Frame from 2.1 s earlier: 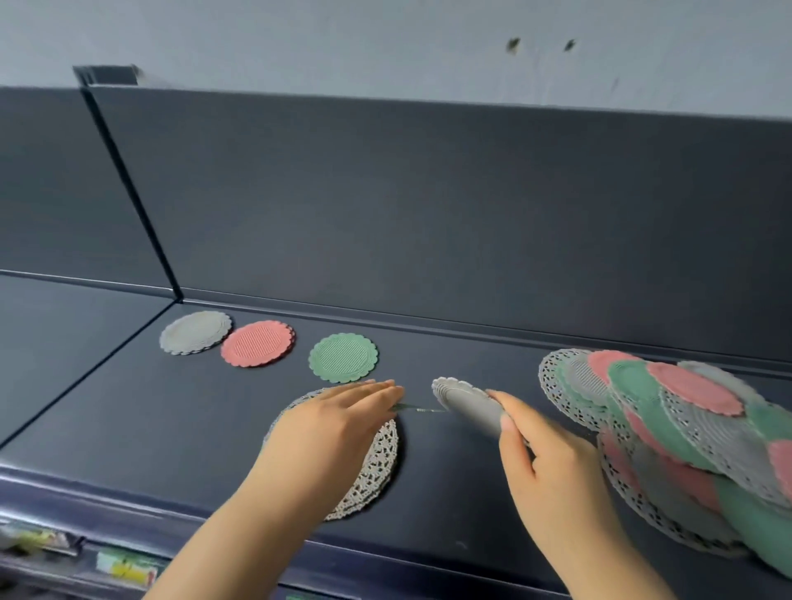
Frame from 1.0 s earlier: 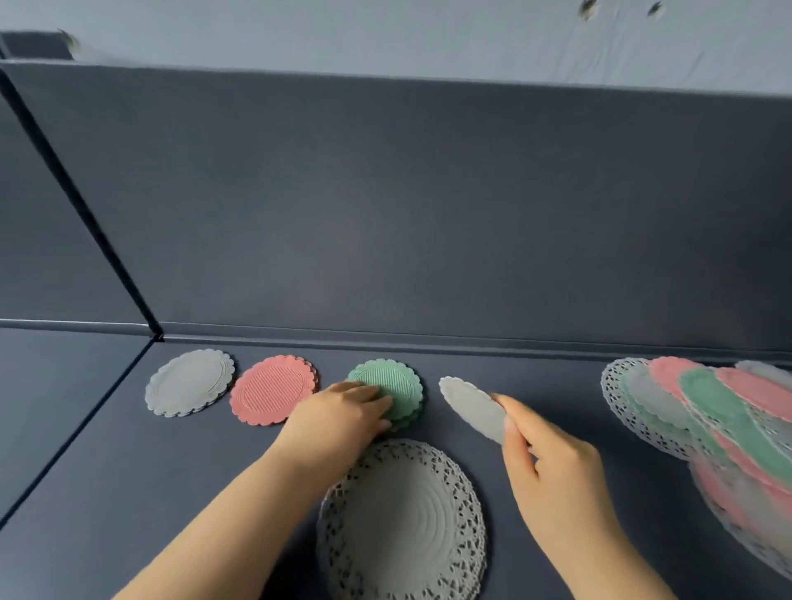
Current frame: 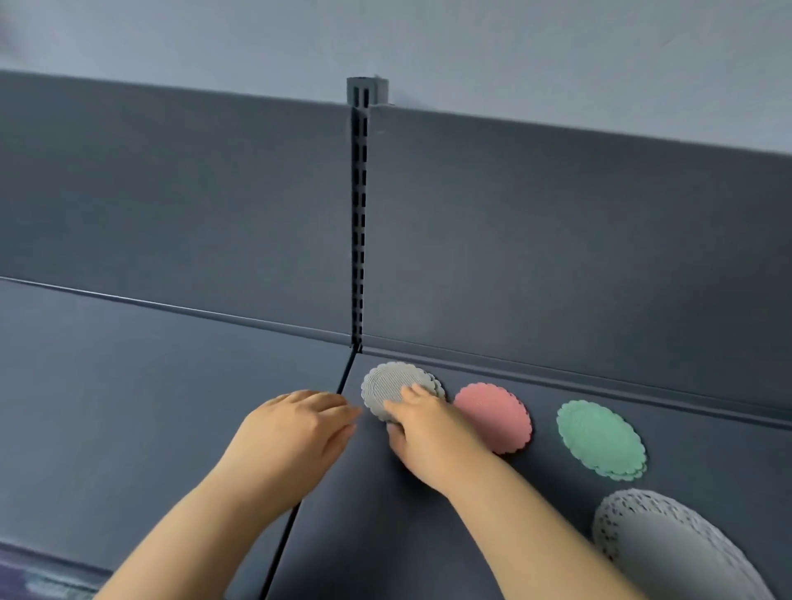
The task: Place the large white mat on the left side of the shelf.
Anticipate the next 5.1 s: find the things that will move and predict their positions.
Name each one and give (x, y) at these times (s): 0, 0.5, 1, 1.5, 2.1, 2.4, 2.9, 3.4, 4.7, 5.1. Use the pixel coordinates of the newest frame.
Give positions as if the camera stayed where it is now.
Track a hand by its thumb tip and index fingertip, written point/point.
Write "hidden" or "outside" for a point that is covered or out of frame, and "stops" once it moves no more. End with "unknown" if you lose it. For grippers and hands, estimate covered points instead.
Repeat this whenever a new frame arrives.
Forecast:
left hand: (350, 423)/(356, 427) (463, 454)/(469, 447) outside/(763, 582) outside outside outside outside outside outside outside/(780, 559)
right hand: (394, 419)/(393, 414) (483, 449)/(468, 418) outside outside outside outside outside outside outside outside

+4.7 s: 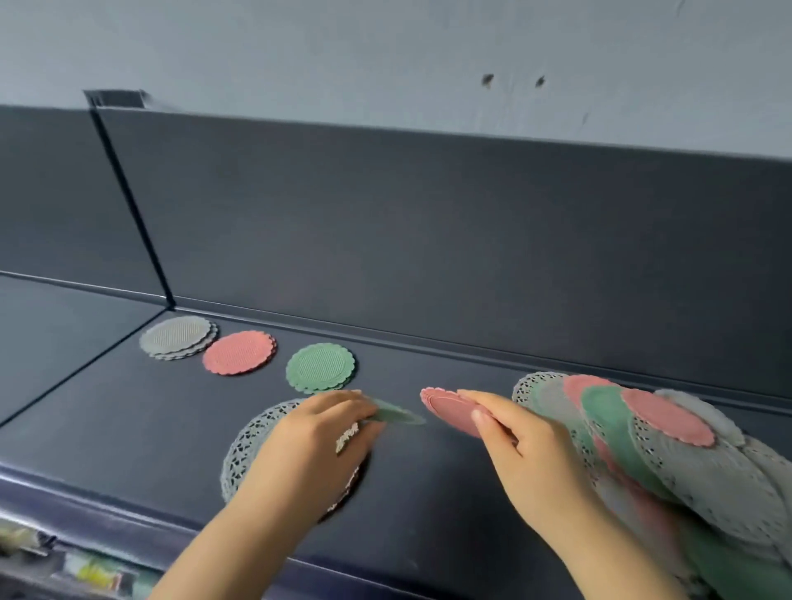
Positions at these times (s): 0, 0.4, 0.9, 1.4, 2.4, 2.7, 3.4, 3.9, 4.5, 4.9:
small pink scalloped coaster: (455, 411) (379, 398) (366, 387) (294, 333) (235, 352) stops
small green scalloped coaster: (390, 412) (319, 415) (302, 406) (262, 343) (207, 307) (294, 315) (315, 349) (317, 358) stops
left hand: (377, 423)/(379, 416) (303, 426)/(310, 417) (289, 417)/(292, 411) (225, 339)/(239, 336) (158, 306)/(170, 300) (248, 310)/(263, 313) (319, 377)/(326, 383) (489, 466)/(487, 441) (517, 492)/(515, 460) (608, 518)/(595, 485)
right hand: (478, 414)/(453, 393) (394, 403)/(375, 381) (382, 391)/(362, 368) (295, 338)/(267, 314) (229, 351)/(234, 345) (301, 368)/(304, 358) (355, 388)/(355, 372) (584, 488)/(572, 447) (643, 508)/(629, 469) (728, 518)/(707, 479)

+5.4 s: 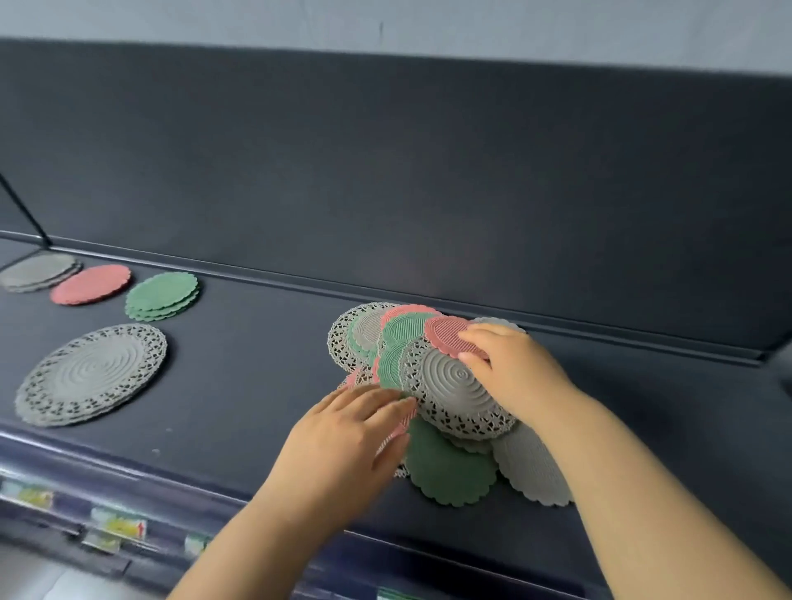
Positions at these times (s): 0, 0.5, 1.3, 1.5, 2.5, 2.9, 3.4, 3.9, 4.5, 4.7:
small pink ribbed coaster: (455, 336) (464, 324) (497, 349) (488, 342) (160, 310) (139, 328) (126, 313) (89, 266) (98, 281) (99, 279)
large white lace-edged mat: (458, 384) (458, 380) (463, 368) (460, 355) (69, 331) (93, 355) (100, 362) stops
left hand: (401, 435)/(412, 408) (451, 426)/(454, 406) (487, 394)/(485, 385) (470, 362)/(470, 363) (6, 330)/(44, 336) (26, 375)/(71, 376) (35, 342)/(68, 350) outside/(32, 309) outside/(12, 280) outside/(19, 285)
right hand: (461, 346)/(456, 323) (503, 355)/(503, 354) (534, 359)/(518, 342) (526, 349)/(508, 332) (144, 316)/(138, 298) (124, 336)/(118, 317) (121, 315)/(108, 298) (71, 261)/(62, 248) (54, 288)/(71, 279) (33, 290)/(65, 269)

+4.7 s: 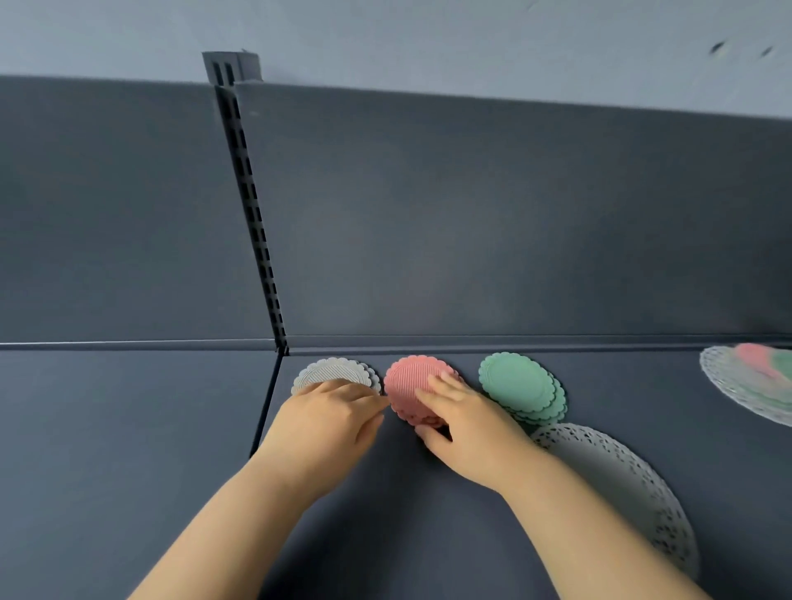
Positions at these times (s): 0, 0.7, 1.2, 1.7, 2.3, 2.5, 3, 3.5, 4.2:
left hand: (376, 415)/(382, 415) (623, 502)/(597, 482) outside outside outside outside outside outside outside
right hand: (415, 418)/(411, 379) (669, 493)/(634, 432) outside outside outside outside outside outside outside

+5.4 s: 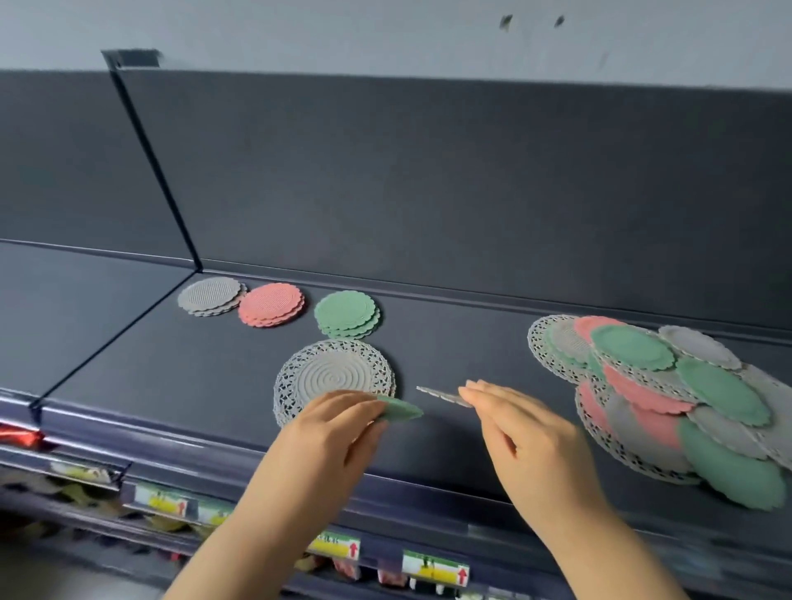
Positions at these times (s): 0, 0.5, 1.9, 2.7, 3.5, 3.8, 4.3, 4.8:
small gray scalloped coaster: (445, 396) (379, 316) (200, 284) (209, 290) stops
small green scalloped coaster: (392, 407) (323, 334) (112, 273) (172, 256) (347, 305) (347, 308) stops
left hand: (384, 420)/(402, 405) (321, 346)/(328, 344) (95, 276)/(118, 282) (157, 266)/(178, 269) (348, 316)/(354, 319) (347, 317)/(362, 309) (326, 342)/(338, 331) (292, 347)/(314, 348)
right hand: (489, 412)/(466, 388) (410, 321)/(390, 305) (194, 296)/(193, 298) (238, 290)/(242, 292) (363, 328)/(360, 326) (369, 331)/(369, 335) (362, 340)/(357, 331) (327, 356)/(332, 341)

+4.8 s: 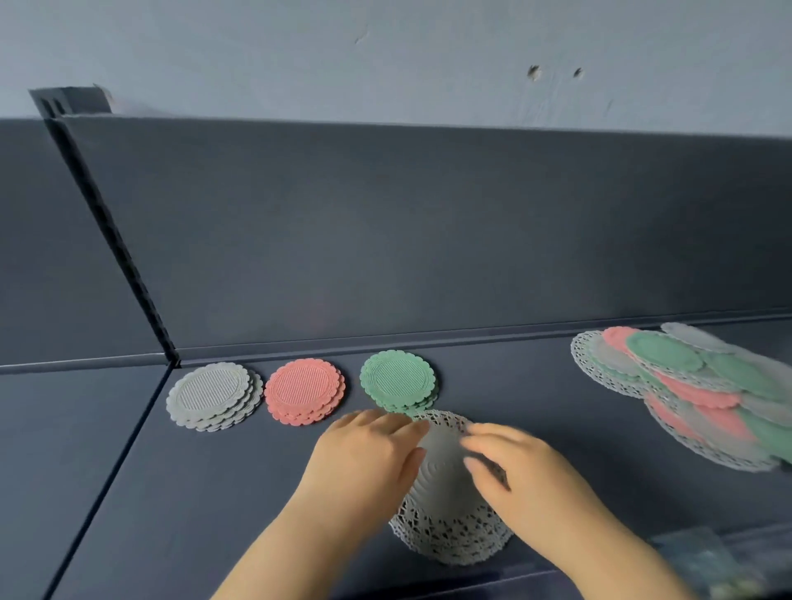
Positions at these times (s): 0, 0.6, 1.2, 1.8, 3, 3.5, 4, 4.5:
small green scalloped coaster: (742, 374) (742, 374) (742, 374) (742, 374) (761, 344) (745, 361) stops
small green ribbed coaster: (665, 350) (665, 350) (665, 350) (665, 350) (665, 350) (669, 349) (642, 336) (672, 366)
left hand: (420, 450)/(425, 439) (692, 542)/(663, 516) outside (768, 434)/(723, 412) (761, 376)/(727, 370) (732, 362)/(709, 352) (683, 356)/(671, 337) (703, 394)/(717, 371)
right hand: (464, 450)/(448, 426) (743, 551)/(705, 508) outside outside outside (785, 390)/(776, 379) (782, 372)/(762, 366) (780, 377)/(759, 369)

